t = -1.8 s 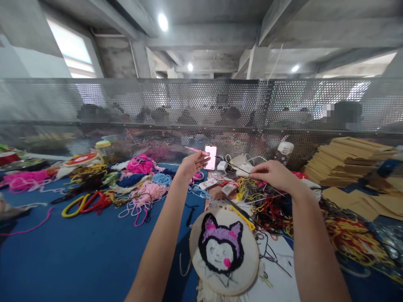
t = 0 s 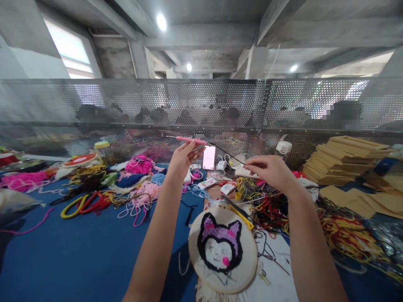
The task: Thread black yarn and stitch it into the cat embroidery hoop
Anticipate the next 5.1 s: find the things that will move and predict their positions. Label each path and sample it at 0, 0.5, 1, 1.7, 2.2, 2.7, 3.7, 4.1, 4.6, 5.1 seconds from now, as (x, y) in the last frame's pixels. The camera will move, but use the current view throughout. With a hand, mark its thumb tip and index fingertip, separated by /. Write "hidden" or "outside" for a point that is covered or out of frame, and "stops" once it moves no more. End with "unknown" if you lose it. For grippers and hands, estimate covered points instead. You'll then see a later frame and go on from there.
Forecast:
pink punch needle: (190, 140) (199, 143) (208, 143) (207, 143) (208, 143) (204, 144) (212, 147) (216, 148) (213, 146) (206, 144)
black yarn strand: (230, 155) (231, 160) (232, 163) (233, 161) (233, 162) (232, 162) (234, 162) (231, 163) (227, 160) (223, 160)
left hand: (196, 142)/(201, 142) (205, 143)/(208, 145) (213, 146)/(217, 146) (212, 147)/(217, 146) (213, 146)/(219, 147) (210, 147)/(216, 148) (217, 151)/(223, 152) (222, 154)/(227, 153) (218, 152)/(225, 150) (211, 147)/(216, 147)
right hand: (246, 167)/(243, 170) (244, 168)/(241, 171) (238, 166)/(236, 169) (241, 166)/(239, 169) (241, 167)/(238, 169) (240, 167)/(236, 169) (238, 166)/(234, 168) (233, 165)/(230, 168) (227, 163)/(223, 165) (224, 165)/(222, 166)

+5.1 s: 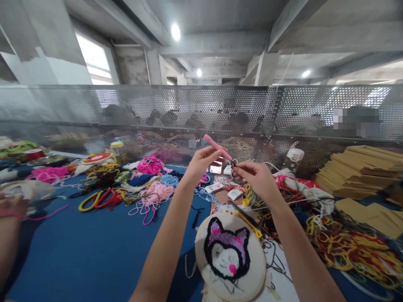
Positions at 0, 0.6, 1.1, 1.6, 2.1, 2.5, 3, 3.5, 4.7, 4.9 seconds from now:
pink punch needle: (217, 148) (222, 149) (224, 150) (231, 180) (235, 183) (236, 180) (233, 173) (232, 175) (233, 180) (233, 180)
black yarn strand: (234, 164) (236, 165) (237, 166) (245, 156) (258, 161) (264, 158) (269, 155) (268, 155) (265, 160) (265, 160)
left hand: (222, 151)/(227, 151) (227, 154)/(232, 155) (230, 156)/(235, 158) (232, 187)/(234, 191) (234, 191)/(230, 195) (233, 185)/(235, 192) (230, 176)/(232, 182) (230, 179)/(232, 185) (229, 186)/(230, 192) (228, 186)/(230, 192)
right hand: (235, 169)/(232, 170) (235, 169)/(232, 167) (235, 168)/(232, 169) (257, 157)/(253, 152) (261, 156)/(259, 157) (271, 152)/(269, 153) (279, 149)/(277, 150) (275, 151)/(274, 150) stops

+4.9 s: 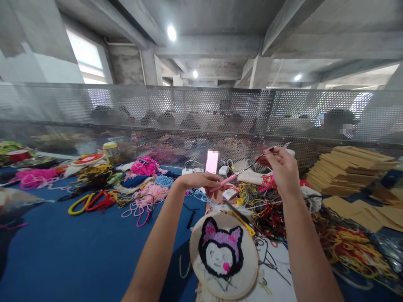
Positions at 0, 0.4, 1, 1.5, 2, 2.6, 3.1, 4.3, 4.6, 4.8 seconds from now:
pink punch needle: (227, 180) (227, 180) (226, 180) (225, 179) (224, 180) (222, 180) (222, 180) (204, 156) (217, 158) (220, 159)
black yarn strand: (257, 160) (257, 159) (257, 159) (253, 160) (258, 157) (265, 157) (270, 157) (254, 159) (232, 166) (231, 167)
left hand: (222, 186)/(224, 191) (223, 185)/(224, 192) (222, 185)/(224, 190) (221, 185)/(223, 190) (220, 183)/(222, 188) (217, 183)/(220, 188) (217, 184)/(218, 189) (206, 162)/(205, 165) (226, 172)/(224, 171) (229, 179)/(217, 173)
right hand: (265, 151)/(266, 152) (263, 151)/(264, 152) (263, 152)/(265, 153) (254, 157)/(255, 155) (257, 158)/(259, 156) (268, 155)/(270, 153) (274, 154)/(277, 152) (253, 160)/(255, 158) (232, 168)/(232, 167) (230, 169)/(230, 169)

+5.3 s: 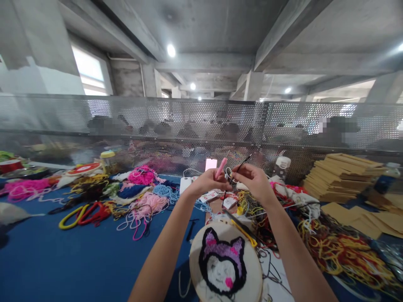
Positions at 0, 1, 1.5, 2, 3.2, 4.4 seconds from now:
pink punch needle: (221, 168) (220, 161) (207, 156) (207, 156) (213, 160) (188, 151)
black yarn strand: (233, 171) (243, 166) (232, 170) (224, 175) (229, 172) (217, 175)
left hand: (231, 189)/(216, 180) (225, 165)/(225, 180) (211, 151)/(212, 158) (210, 151)/(213, 154) (225, 163)/(226, 168) (192, 147)/(196, 150)
right hand: (233, 174)/(233, 172) (241, 164)/(239, 162) (233, 175)/(231, 175) (226, 182)/(225, 184) (226, 176)/(232, 171) (224, 183)/(224, 186)

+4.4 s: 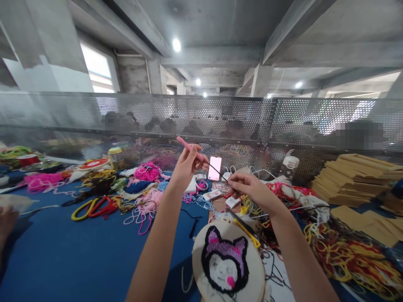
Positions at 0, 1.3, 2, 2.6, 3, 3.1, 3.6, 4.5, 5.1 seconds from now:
pink punch needle: (192, 150) (195, 152) (194, 151) (194, 155) (193, 158) (191, 156) (194, 155) (198, 154) (199, 156)
black yarn strand: (221, 175) (221, 176) (221, 175) (223, 173) (222, 173) (221, 175) (225, 172) (233, 166) (234, 168)
left hand: (196, 146)/(200, 149) (203, 152)/(209, 155) (202, 151)/(208, 156) (204, 156)/(209, 161) (204, 162)/(209, 165) (200, 158)/(207, 161) (205, 156)/(212, 160) (209, 154)/(216, 158) (210, 157)/(218, 161)
right hand: (228, 183)/(228, 186) (228, 183)/(229, 187) (229, 181)/(227, 184) (236, 177)/(231, 179) (237, 177)/(231, 178) (234, 179)/(229, 180) (241, 177)/(235, 178) (248, 172)/(243, 174) (247, 172)/(244, 174)

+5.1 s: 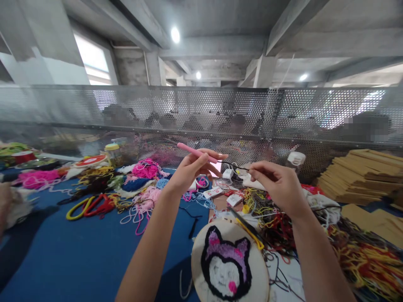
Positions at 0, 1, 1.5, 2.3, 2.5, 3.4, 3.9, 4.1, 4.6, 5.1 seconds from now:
pink punch needle: (197, 153) (197, 153) (196, 151) (195, 150) (193, 149) (189, 151) (191, 151) (189, 151) (189, 150) (193, 151)
left hand: (209, 154)/(219, 158) (210, 152)/(220, 155) (206, 149)/(218, 153) (206, 148)/(218, 152) (207, 149)/(220, 152) (204, 152)/(215, 152) (208, 152)/(218, 152) (208, 151)/(218, 152) (201, 149)/(216, 151) (207, 151)/(221, 150)

